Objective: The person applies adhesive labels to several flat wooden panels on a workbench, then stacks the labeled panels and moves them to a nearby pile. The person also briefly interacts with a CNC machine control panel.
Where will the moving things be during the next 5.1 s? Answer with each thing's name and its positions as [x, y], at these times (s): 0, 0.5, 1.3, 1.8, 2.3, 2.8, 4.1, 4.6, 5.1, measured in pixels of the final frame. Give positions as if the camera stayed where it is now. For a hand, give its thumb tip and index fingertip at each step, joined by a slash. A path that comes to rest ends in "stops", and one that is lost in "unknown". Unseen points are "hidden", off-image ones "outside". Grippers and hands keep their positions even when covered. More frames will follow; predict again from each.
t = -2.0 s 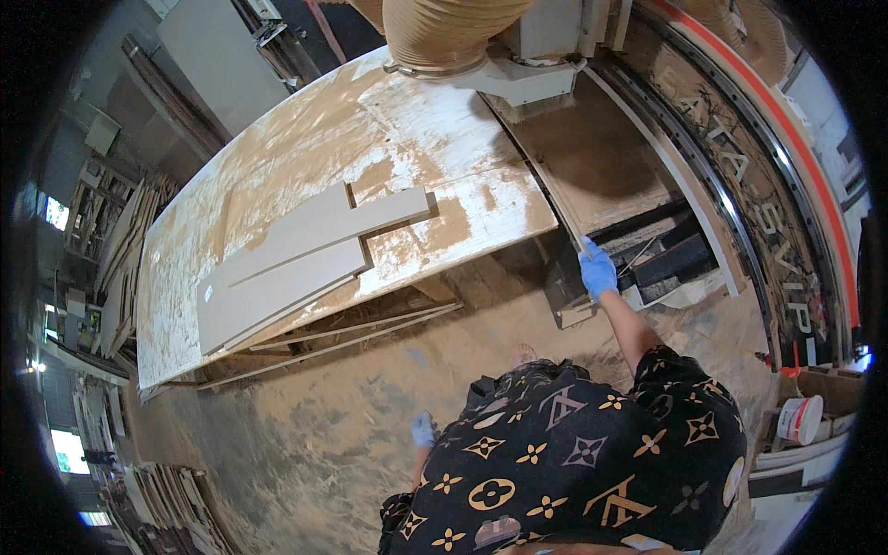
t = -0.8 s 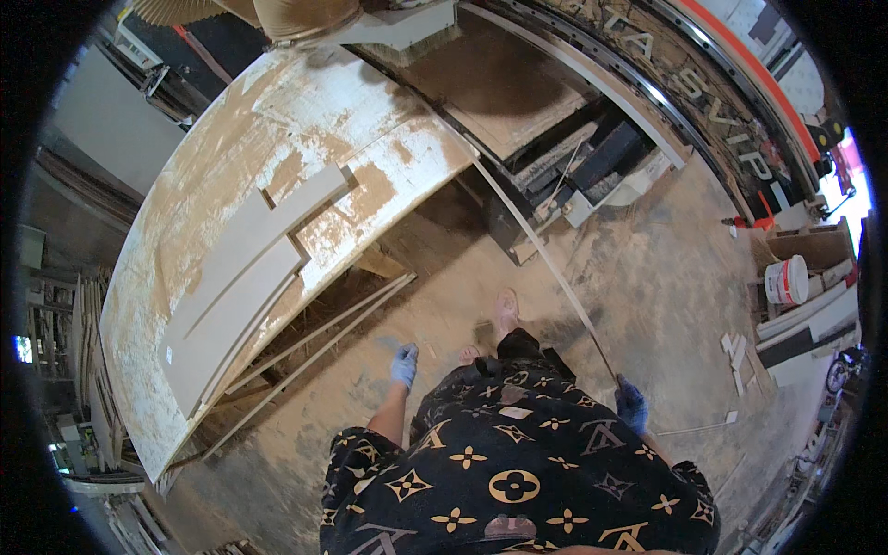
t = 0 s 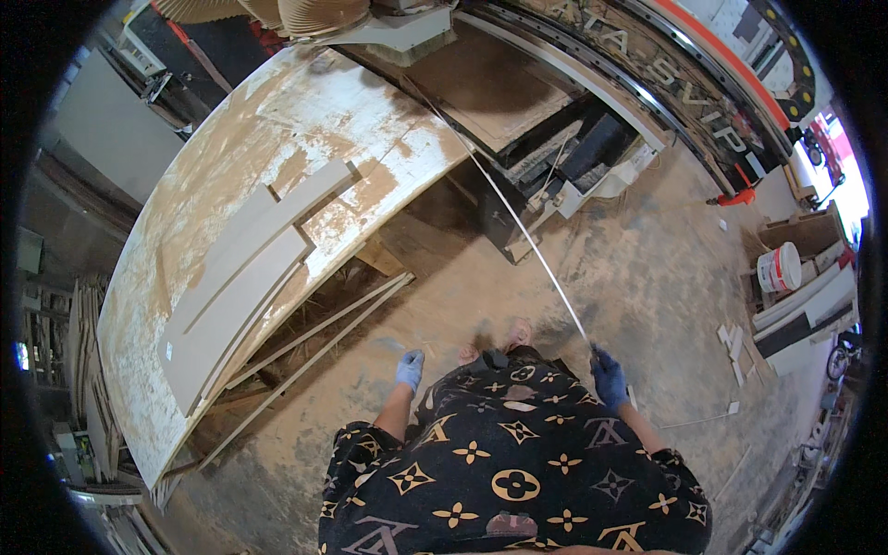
long thin wooden strip: [516, 222] [451, 142] [429, 217] [606, 436] [710, 438] [701, 335] [757, 313] stops
left hand: [422, 355]/[422, 355] [397, 401]/[399, 401] [397, 394]/[398, 398] [456, 367]/[457, 358] [520, 373]/[526, 362] [540, 350]/[536, 348] [671, 337]/[668, 335] [683, 301]/[679, 299] [715, 306]/[706, 305]
right hand: [594, 360]/[592, 352] [528, 225]/[522, 215] [563, 319]/[566, 303] [630, 537]/[630, 535] [652, 481]/[654, 480] [689, 377]/[689, 375] [692, 462]/[687, 465] [713, 439]/[706, 445] [709, 462]/[702, 464]

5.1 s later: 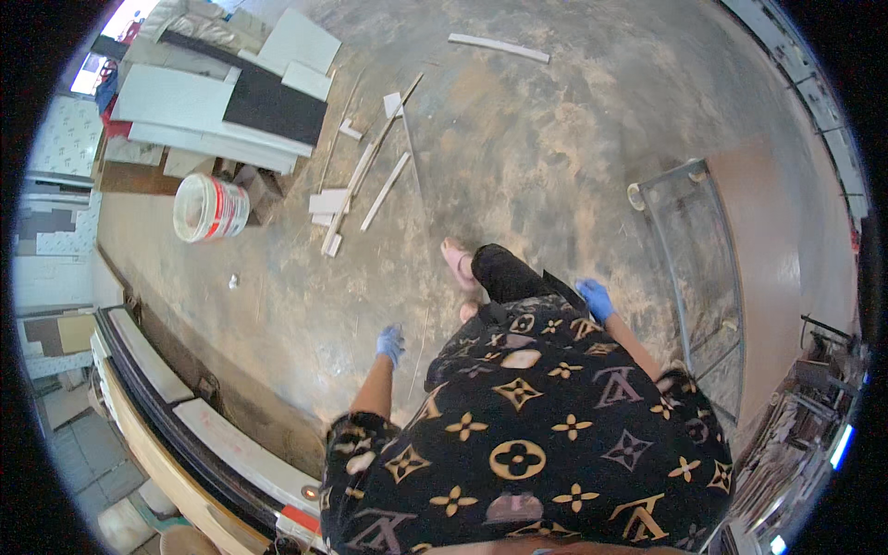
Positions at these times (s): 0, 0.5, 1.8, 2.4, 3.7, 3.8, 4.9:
left hand: [396, 320]/[396, 321] [461, 217]/[457, 221] [594, 86]/[596, 93] [607, 111]/[606, 115] [571, 218]/[570, 220] [572, 221]/[570, 224] [413, 282]/[418, 290]
right hand: [576, 286]/[576, 284] [615, 147]/[615, 148] outside [503, 33]/[503, 36] [444, 145]/[439, 149] [446, 145]/[442, 148] [315, 252]/[315, 251]

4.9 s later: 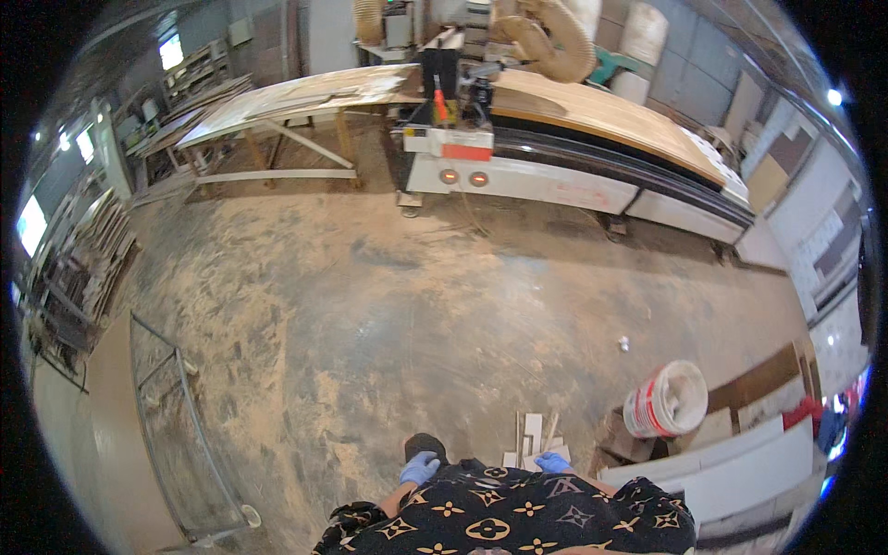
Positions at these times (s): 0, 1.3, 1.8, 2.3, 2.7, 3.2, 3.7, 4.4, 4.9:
stack of wide grey panels: [298, 100] [298, 100] [298, 100] [298, 100] [298, 100] [287, 105] [272, 110] [236, 124] [183, 145]
narrow grey panel: hidden [316, 88] [316, 88] [309, 86] [297, 89] [297, 95] [287, 99] [245, 107] [192, 129]
left hand: [436, 459]/[432, 454] [327, 280]/[327, 286] [282, 219]/[283, 224] [286, 170]/[288, 173] [297, 143]/[298, 146] [298, 111]/[299, 119] [267, 112]/[273, 119] [221, 130]/[225, 137] [176, 145]/[179, 151]
right hand: [534, 457]/[537, 458] [371, 185]/[374, 189] [332, 134]/[336, 135] [338, 95]/[344, 85] [324, 91]/[329, 85] [316, 97]/[324, 96] [290, 98]/[293, 104] [249, 110]/[249, 117] [195, 128]/[196, 132]

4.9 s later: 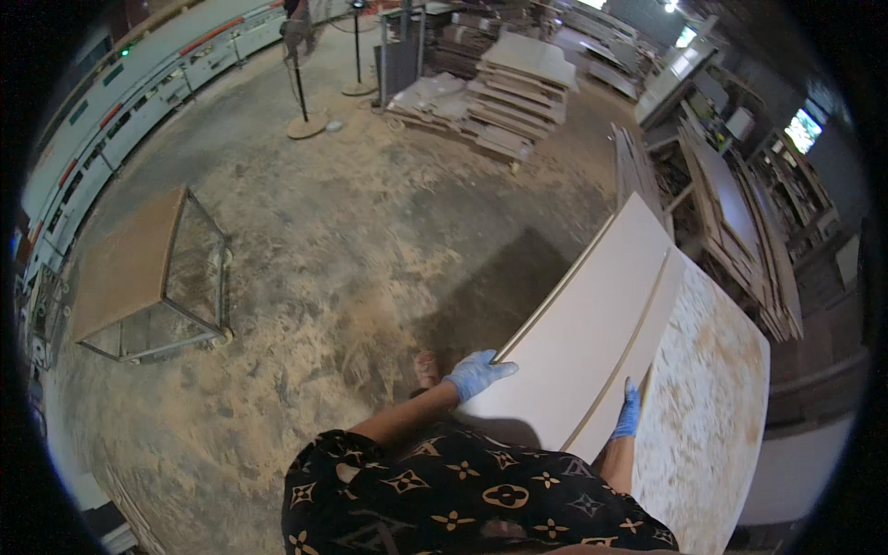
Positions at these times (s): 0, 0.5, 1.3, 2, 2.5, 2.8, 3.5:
stack of wide grey panels: [576, 340] [556, 175] [512, 84] [521, 63] [523, 70] [523, 70] hidden
narrow grey panel: [638, 354] [604, 186] [548, 93] [549, 68] [552, 65] [543, 60] hidden
left hand: [515, 367]/[506, 369] [501, 183]/[493, 195] [476, 87]/[477, 92] [502, 62]/[498, 56] [489, 67]/[486, 67] [439, 96]/[435, 100] [407, 194]/[408, 202]
right hand: [628, 382]/[620, 377] [599, 194]/[596, 197] [546, 90]/[551, 95] [543, 62]/[556, 69] [541, 65]/[555, 62] [533, 56]/[539, 55] [426, 73]/[427, 74]

